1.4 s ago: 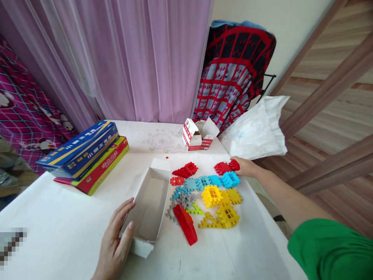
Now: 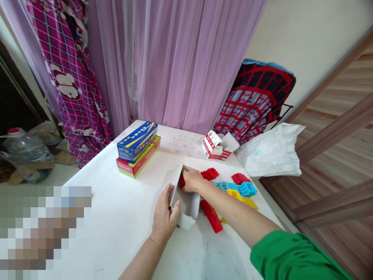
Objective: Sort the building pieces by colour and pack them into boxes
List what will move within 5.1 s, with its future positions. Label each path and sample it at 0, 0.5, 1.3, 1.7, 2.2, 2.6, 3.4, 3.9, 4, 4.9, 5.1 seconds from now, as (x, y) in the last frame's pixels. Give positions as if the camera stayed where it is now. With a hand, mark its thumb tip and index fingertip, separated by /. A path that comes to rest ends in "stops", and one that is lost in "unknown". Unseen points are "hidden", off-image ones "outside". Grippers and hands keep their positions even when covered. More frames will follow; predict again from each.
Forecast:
right hand: (183, 191)/(183, 176) (186, 188)/(185, 177) (181, 202)/(183, 188) (185, 200)/(184, 188) (187, 194)/(186, 186) (192, 185)/(192, 179) (205, 178)/(202, 173) (203, 176)/(202, 171) (203, 175)/(202, 169) (205, 180)/(201, 175) (205, 180)/(202, 175)

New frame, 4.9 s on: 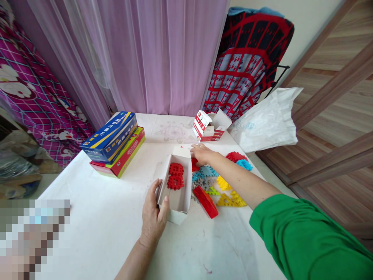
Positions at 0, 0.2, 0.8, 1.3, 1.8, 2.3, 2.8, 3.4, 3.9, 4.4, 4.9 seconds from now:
bunch of red triangle pieces: (194, 161) (194, 162) (194, 163) (197, 156) (175, 196) (174, 201) stops
red round gear piece: (195, 168) (195, 168) (195, 168) (195, 168) (195, 168) (195, 168) (195, 168) (195, 168) (195, 168) (194, 167) (186, 178)
right hand: (198, 166)/(193, 161) (197, 166)/(194, 162) (195, 166)/(191, 161) (201, 159)/(197, 155) (180, 193)/(174, 191) (177, 201)/(170, 201) (201, 168)/(196, 170) (200, 160)/(202, 149) (199, 160)/(200, 153) (197, 169)/(194, 166) unknown

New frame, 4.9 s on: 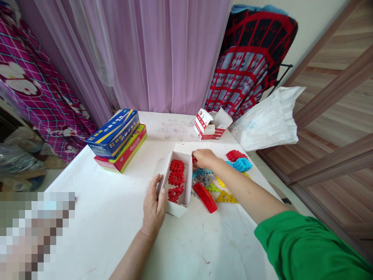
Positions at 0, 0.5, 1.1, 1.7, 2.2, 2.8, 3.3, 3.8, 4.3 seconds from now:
red round gear piece: (187, 174) (176, 189) (174, 195) stops
stack of red square pieces: (204, 155) (204, 155) (204, 155) (202, 155) (202, 154) (177, 161) (175, 166) (176, 173) (175, 175)

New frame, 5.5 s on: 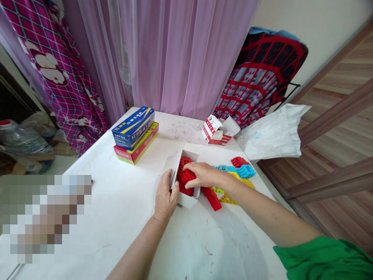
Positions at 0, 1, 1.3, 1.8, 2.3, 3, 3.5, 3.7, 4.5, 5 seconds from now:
stack of red square pieces: (187, 180) (186, 174) (186, 171) (185, 175) stops
red round gear piece: hidden hidden hidden hidden hidden (249, 163) (253, 155) (206, 169) (193, 188) (189, 189)
right hand: (186, 186)/(184, 171) (190, 173)/(188, 168) (187, 177)/(187, 172) (239, 154)/(243, 147) (238, 156)/(241, 154) (245, 166)/(247, 165) (251, 158)/(251, 153) (216, 173)/(205, 163) (196, 189)/(198, 193) (190, 193)/(198, 198)

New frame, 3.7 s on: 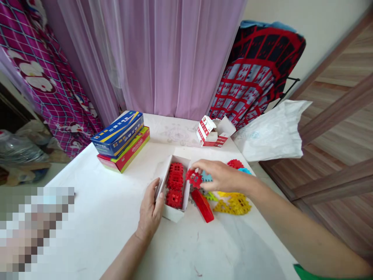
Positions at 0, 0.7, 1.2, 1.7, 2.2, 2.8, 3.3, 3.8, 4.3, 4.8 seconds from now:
red round gear piece: (194, 178) (180, 199) (177, 201) hidden hidden hidden hidden hidden hidden hidden
stack of red square pieces: (235, 164) (235, 164) (235, 164) (235, 164) (232, 164) (232, 163) (196, 153) (175, 168) stops
right hand: (205, 182)/(194, 171) (184, 200)/(186, 204) (177, 205)/(187, 210) (193, 181)/(189, 184) (229, 165)/(235, 155) (231, 168)/(231, 163) (197, 161)/(190, 148) (179, 174)/(174, 163) (179, 173)/(174, 160) (176, 172)/(172, 159)

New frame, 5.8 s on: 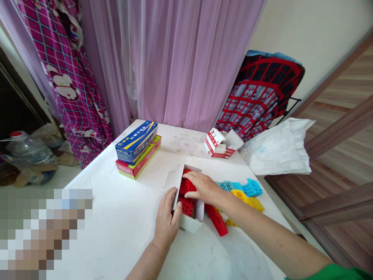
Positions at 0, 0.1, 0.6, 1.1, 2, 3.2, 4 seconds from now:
long open cardboard box: (189, 199) (189, 198) (188, 199) (189, 199) (189, 200) (180, 194) (171, 192)
stack of red square pieces: (188, 187) (188, 185) (186, 200) (188, 202) (187, 197) stops
left hand: (178, 202)/(177, 190) (178, 203)/(177, 190) (176, 202)/(176, 190) (177, 202)/(177, 190) (177, 202)/(177, 190) (152, 195)/(162, 191) (156, 191)/(151, 181)
right hand: (186, 196)/(181, 178) (188, 190)/(183, 176) (184, 209)/(178, 192) (194, 203)/(194, 204) (190, 194)/(186, 188) (189, 199)/(190, 186) (196, 183)/(192, 187)

